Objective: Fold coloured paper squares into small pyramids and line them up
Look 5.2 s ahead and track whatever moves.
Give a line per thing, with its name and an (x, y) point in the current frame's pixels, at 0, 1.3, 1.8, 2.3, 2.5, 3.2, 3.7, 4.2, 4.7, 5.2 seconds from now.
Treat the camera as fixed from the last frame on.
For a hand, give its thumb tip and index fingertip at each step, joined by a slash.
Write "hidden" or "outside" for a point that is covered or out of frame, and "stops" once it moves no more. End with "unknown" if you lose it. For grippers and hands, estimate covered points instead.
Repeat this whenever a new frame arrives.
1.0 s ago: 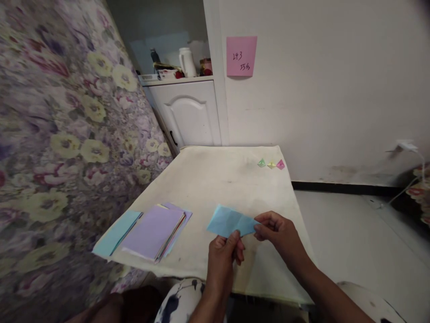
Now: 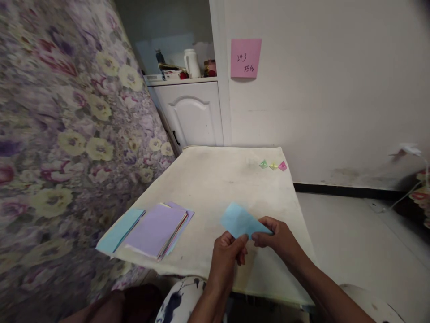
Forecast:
light blue paper square: (243, 223) (250, 220) (252, 229) (247, 223) (244, 222) (248, 226) (246, 230) (242, 231) (241, 229) (245, 230)
left hand: (247, 234)/(245, 243) (247, 234)/(244, 234) (244, 243)/(250, 240) (243, 247)/(250, 241) (242, 246)/(249, 240) (245, 234)/(241, 226) (250, 237)/(252, 240) (247, 235)/(250, 235) (248, 236)/(249, 234) (250, 237)/(251, 234)
right hand: (255, 236)/(254, 232) (256, 232)/(259, 235) (260, 247)/(254, 221) (258, 242)/(257, 232) (259, 236)/(259, 234) (256, 235)/(258, 214) (261, 232)/(258, 222) (265, 233)/(259, 228) (263, 235)/(258, 235) (263, 232)/(258, 227)

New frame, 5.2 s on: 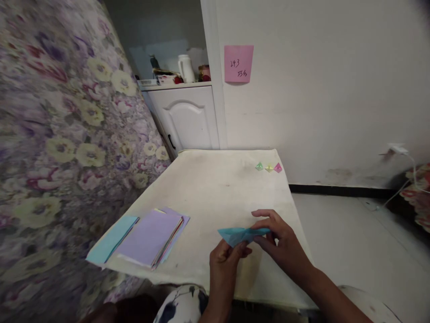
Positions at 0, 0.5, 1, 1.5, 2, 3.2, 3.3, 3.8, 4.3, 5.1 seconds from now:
light blue paper square: (241, 235) (242, 236) (243, 236) (250, 235) (253, 234) (247, 251) (249, 253) (248, 250) (247, 245) (243, 235)
left hand: (246, 242)/(247, 238) (245, 242)/(246, 237) (246, 242)/(249, 239) (251, 247)/(255, 243) (252, 248)/(256, 233) (246, 261)/(253, 248) (245, 258)/(253, 246) (246, 256)/(253, 235) (245, 257)/(246, 232) (241, 246)/(228, 220)
right hand: (258, 237)/(253, 232) (260, 238)/(256, 235) (259, 239)/(255, 239) (257, 244)/(253, 247) (255, 244)/(253, 246) (259, 252)/(256, 246) (259, 252)/(255, 247) (258, 252)/(254, 249) (260, 250)/(259, 245) (247, 246)/(247, 221)

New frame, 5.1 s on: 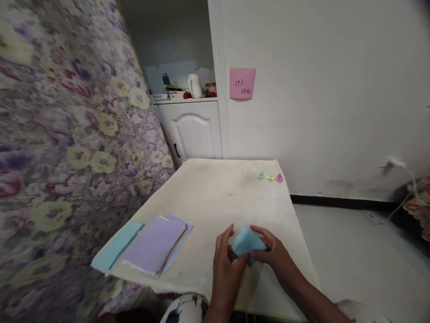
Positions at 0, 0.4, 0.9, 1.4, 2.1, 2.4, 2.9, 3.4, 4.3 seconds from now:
left hand: (245, 254)/(233, 227) (243, 245)/(246, 242) (246, 248)/(249, 254) (256, 255)/(253, 247) (253, 255)/(251, 249) (251, 254)/(250, 244) (247, 250)/(232, 227) (248, 252)/(240, 234) (240, 247)/(238, 244)
right hand: (251, 253)/(251, 229) (252, 251)/(252, 246) (254, 242)/(251, 237) (254, 242)/(254, 239) (258, 241)/(268, 244) (261, 239)/(265, 235) (260, 239)/(266, 245) (260, 238)/(265, 241) (258, 240)/(263, 247)

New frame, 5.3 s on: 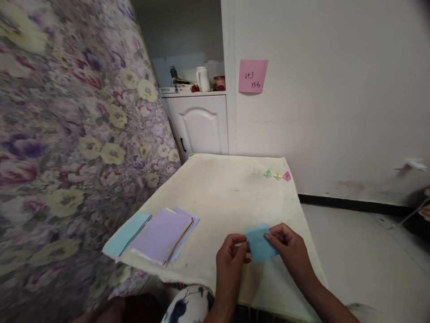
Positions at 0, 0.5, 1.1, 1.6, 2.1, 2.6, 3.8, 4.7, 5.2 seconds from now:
light blue paper square: (260, 243) (259, 245) (258, 244) (256, 245) (253, 241) (252, 239) (250, 240) stops
left hand: (247, 242)/(246, 239) (249, 243)/(250, 243) (250, 243)/(246, 241) (246, 241)/(246, 246) (242, 240)/(243, 246) (240, 239)/(240, 246) (257, 250)/(256, 248) (252, 247)/(252, 248) (249, 245)/(250, 246)
right hand: (267, 235)/(271, 239) (265, 238)/(269, 242) (265, 237)/(269, 241) (262, 241)/(266, 241) (260, 250)/(259, 252) (262, 249)/(267, 251) (257, 251)/(260, 248) (251, 254)/(257, 259) (255, 259)/(260, 262)

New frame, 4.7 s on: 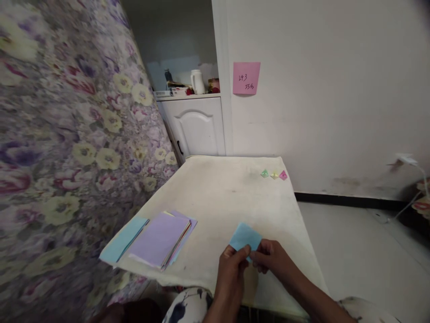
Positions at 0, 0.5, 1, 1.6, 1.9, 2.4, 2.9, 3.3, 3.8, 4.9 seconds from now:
light blue paper square: (246, 240) (245, 243) (246, 246) (249, 253) (247, 258) (250, 240) (246, 239) (250, 241) (250, 241) (252, 244)
left hand: (249, 247)/(249, 248) (247, 245)/(247, 246) (246, 246)/(245, 246) (245, 245)/(243, 246) (239, 241)/(237, 243) (253, 249)/(253, 247) (250, 247)/(248, 250) (253, 250)/(253, 251) (255, 250)/(254, 254) (257, 254)/(257, 260)
right hand: (249, 254)/(255, 259) (253, 259)/(257, 261) (249, 261)/(250, 265) (254, 268)/(254, 269) (254, 273)/(255, 275) (252, 254)/(255, 259) (252, 257)/(258, 259) (264, 240)/(263, 234) (261, 244)/(263, 249) (263, 251)/(257, 254)

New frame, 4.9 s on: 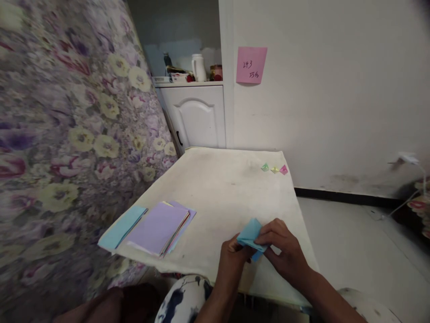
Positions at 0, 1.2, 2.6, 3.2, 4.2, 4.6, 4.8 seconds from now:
left hand: (256, 245)/(255, 251) (241, 243)/(247, 249) (244, 232)/(250, 243) (250, 235)/(255, 248) (254, 243)/(250, 252) (257, 245)/(255, 249) (255, 244)/(253, 246)
right hand: (263, 243)/(257, 245) (260, 252)/(252, 257) (273, 227)/(268, 229) (257, 240)/(257, 228) (257, 240)/(258, 234) stops

